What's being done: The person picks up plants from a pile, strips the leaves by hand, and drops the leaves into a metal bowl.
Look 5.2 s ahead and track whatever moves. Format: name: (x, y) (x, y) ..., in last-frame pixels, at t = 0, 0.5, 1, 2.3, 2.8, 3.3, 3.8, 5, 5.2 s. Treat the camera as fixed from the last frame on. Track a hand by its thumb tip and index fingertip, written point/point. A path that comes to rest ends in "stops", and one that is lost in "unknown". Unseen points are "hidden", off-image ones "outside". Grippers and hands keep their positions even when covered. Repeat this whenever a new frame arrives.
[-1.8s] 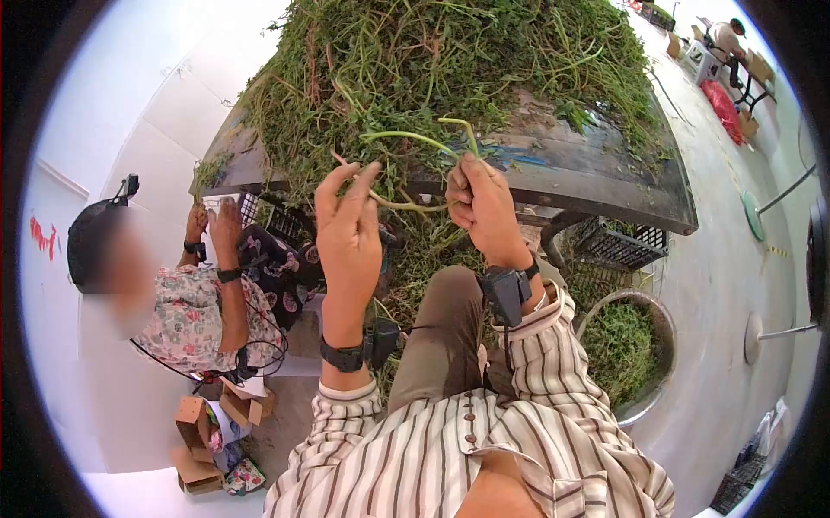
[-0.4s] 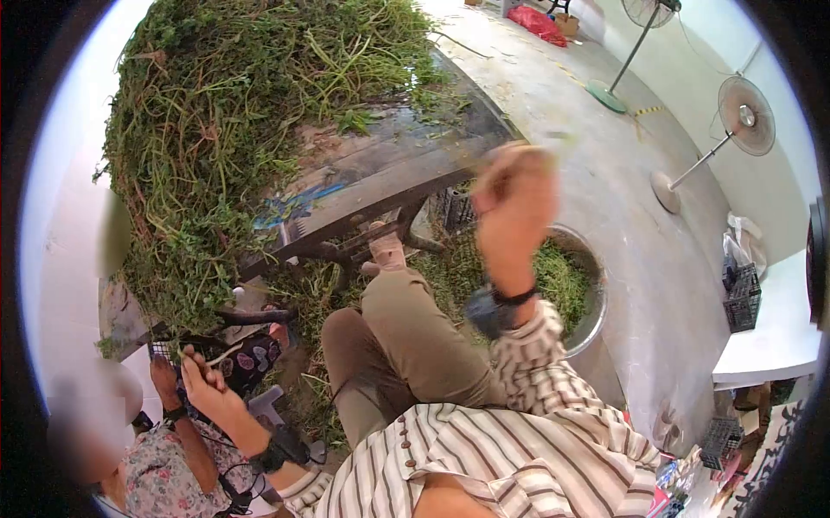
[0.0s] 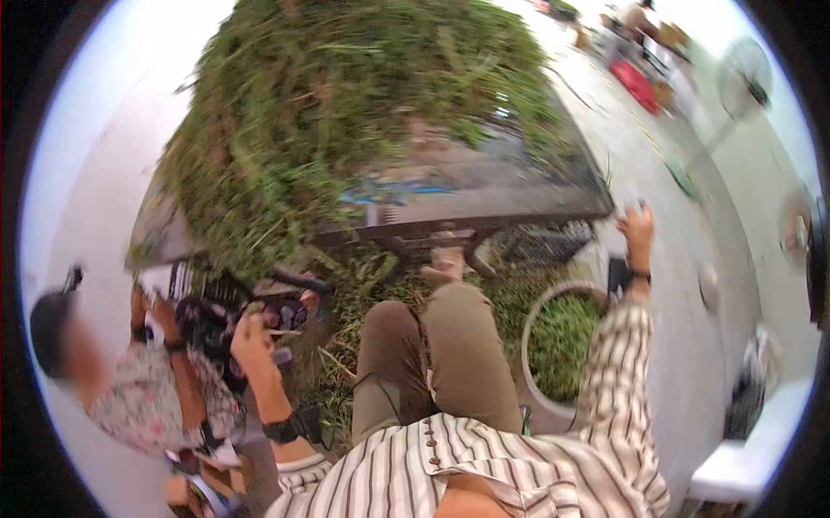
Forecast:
branched plant with long reddish root: hidden hidden (236, 158) (266, 137) (277, 127) (269, 148) (271, 158) (234, 171) (234, 171)
thin weed with brown root clump: hidden hidden hidden (267, 168) (279, 162) (185, 233) (170, 343) hidden hidden
left hand: (254, 317)/(256, 308) (275, 298)/(270, 282) (228, 182)/(229, 173) (306, 206)/(306, 195) (261, 143)/(266, 144) (160, 239)/(165, 233) (148, 356)/(151, 350) (209, 323)/(208, 311) (209, 247)/(214, 237)
right hand: (632, 203)/(636, 197) (366, 242)/(347, 236) (322, 214)/(313, 213) (315, 186)/(310, 187) (328, 179)/(320, 186) (316, 184)/(313, 190) (309, 190)/(306, 187) (278, 281)/(280, 276) (284, 271)/(285, 266)

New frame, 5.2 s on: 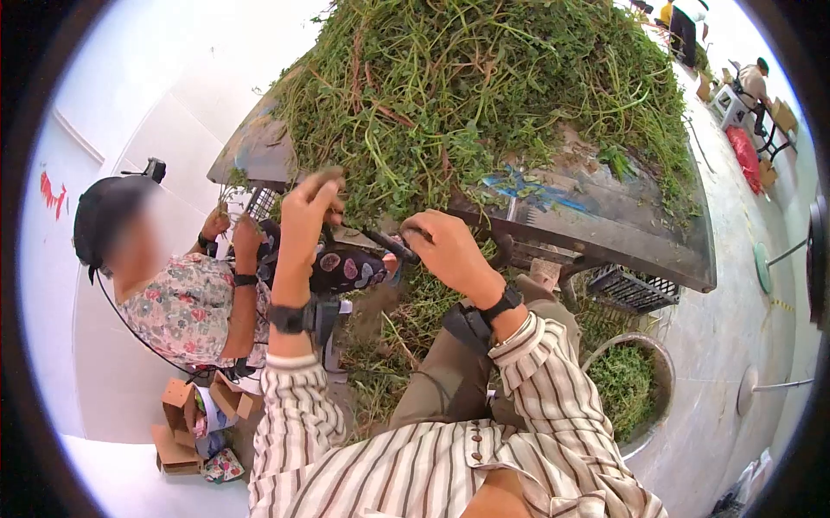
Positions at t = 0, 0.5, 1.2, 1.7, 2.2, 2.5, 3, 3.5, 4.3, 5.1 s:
branched plant with long reddish root: (388, 113) (394, 108) (438, 101) (430, 116) (417, 120) (393, 119) (407, 145) (422, 145) (407, 92) (397, 119)
bunch of leafy green stems: hidden hidden hidden hidden (458, 188) (490, 184) (472, 201) (474, 204) (524, 184) (496, 195)
left hand: (331, 185)/(337, 175) (378, 116)/(384, 118) (470, 180)/(474, 169) (473, 178)/(471, 171) (424, 131)/(435, 139) (389, 153)/(398, 154) (430, 196)/(434, 199) (437, 180)/(429, 190) (385, 78)/(392, 87) (464, 176)/(466, 146)
right hand: (411, 236)/(412, 232) (428, 221)/(423, 216) (481, 156)/(469, 159) (509, 157)/(491, 164) (446, 199)/(438, 217) (482, 169)/(459, 185) (466, 178)/(455, 199) (460, 184)/(460, 203) (529, 174)/(519, 184) (489, 190)/(482, 202)

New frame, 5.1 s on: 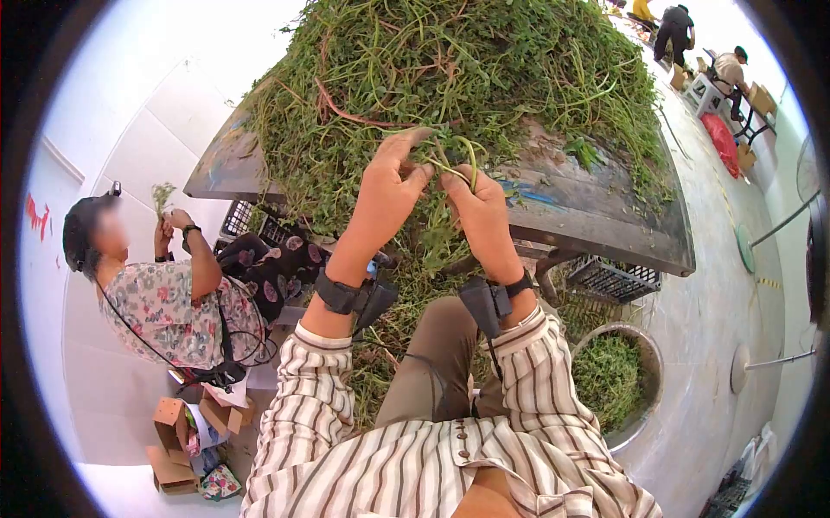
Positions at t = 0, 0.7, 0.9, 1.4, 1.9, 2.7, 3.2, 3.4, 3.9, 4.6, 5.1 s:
bunch of leafy green stems: (459, 179) (461, 177) (460, 178) (467, 172) (430, 184) (441, 172) (438, 179) (455, 172) (450, 175) (452, 186) (447, 187)
left hand: (426, 162)/(428, 134) (442, 198)/(438, 185) (432, 204)/(429, 192) (417, 193)/(415, 182) (424, 153)/(441, 148) (413, 178)/(408, 184) (381, 154)/(380, 155) (349, 142)/(361, 154) (427, 202)/(419, 199) (388, 158)/(401, 180) (426, 193)/(426, 188)
right hand: (452, 175)/(446, 187) (470, 152)/(458, 166) (470, 155)/(460, 169) (473, 151)/(461, 168) (424, 177)/(421, 199) (452, 159)/(435, 163) (454, 158)/(445, 167) (473, 151)/(463, 161) (466, 153)/(455, 162) stops

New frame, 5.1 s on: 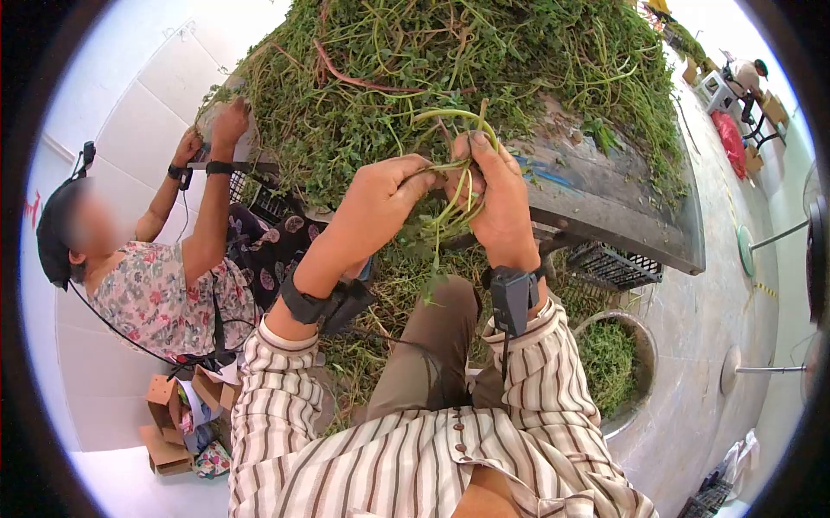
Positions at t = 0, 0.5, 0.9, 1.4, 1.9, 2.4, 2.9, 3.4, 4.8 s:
bunch of leafy green stems: (459, 175) (436, 178) (461, 169) (448, 173) (455, 187) (498, 150) (484, 170) (476, 180) (477, 175)
handful of plucked leaves: hidden hidden (314, 229) (303, 241) (294, 250) (287, 258) hidden hidden (346, 288)
left hand: (434, 181)/(434, 174) (400, 174)/(407, 192) (281, 207)/(298, 220) (385, 174)/(387, 192) (407, 222)/(399, 217) (296, 260)/(300, 270) (437, 224)/(433, 195) (447, 216)/(453, 194) (355, 274)/(351, 274)
right hand: (481, 135)/(466, 148) (466, 139)/(455, 149) (502, 137)/(491, 145) (482, 140)/(472, 148) (494, 137)/(484, 146) (544, 140)/(535, 141) (526, 146)/(517, 148) (518, 146)/(508, 150) (526, 150)/(513, 151)

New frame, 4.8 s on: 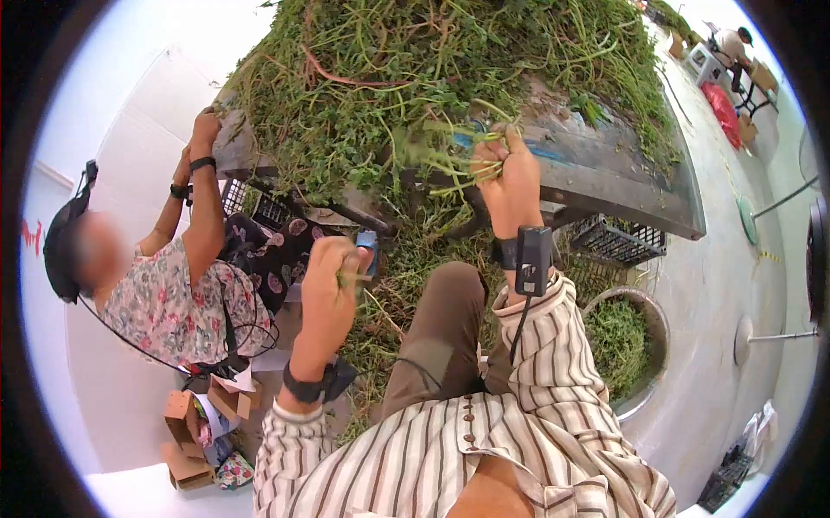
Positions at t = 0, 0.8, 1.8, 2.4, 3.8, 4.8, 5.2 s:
branched plant with long reddish root: (350, 82) (350, 82) (350, 82) (350, 82) (342, 85) (376, 83) (481, 90)
bunch of leafy green stems: (467, 155) (527, 134) (690, 340) hidden hidden hidden hidden
handful of plucked leaves: (348, 272) (359, 254) (341, 299) (341, 304) hidden hidden hidden
left hand: (356, 257)/(351, 258) (358, 251)/(361, 238) (337, 284)/(336, 287) (346, 295)/(344, 297) (336, 71)/(339, 73) (395, 92)/(398, 84) (472, 116)/(487, 87)
right hand: (512, 127)/(499, 129) (549, 116)/(541, 121) (693, 336)/(691, 331) (677, 286)/(670, 283) (444, 139)/(427, 143) (445, 139)/(439, 128) (498, 90)/(496, 83)

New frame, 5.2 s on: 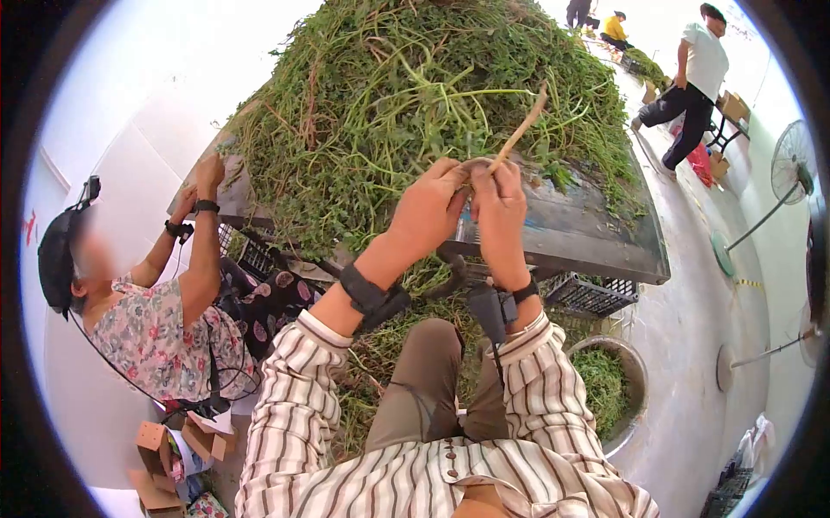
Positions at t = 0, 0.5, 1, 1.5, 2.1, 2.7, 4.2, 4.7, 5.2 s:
branched plant with long reddish root: (464, 166) (498, 185) (549, 185) (577, 169) (652, 176) (655, 196) (249, 221) (272, 210) (273, 223)
left hand: (456, 190)/(470, 164) (462, 128)/(474, 110) (438, 120)/(433, 108) (510, 177)/(513, 135) (482, 156)/(483, 115) (559, 145)/(544, 79) (184, 212)/(196, 200) (202, 196)/(214, 185) (197, 207)/(211, 194)
right hand: (480, 169)/(478, 161) (523, 174)/(510, 177) (599, 175)/(583, 179) (624, 166)/(612, 167) (707, 165)/(694, 164) (735, 175)/(718, 181) (406, 203)/(393, 201) (431, 206)/(420, 193) (390, 245)/(400, 202)

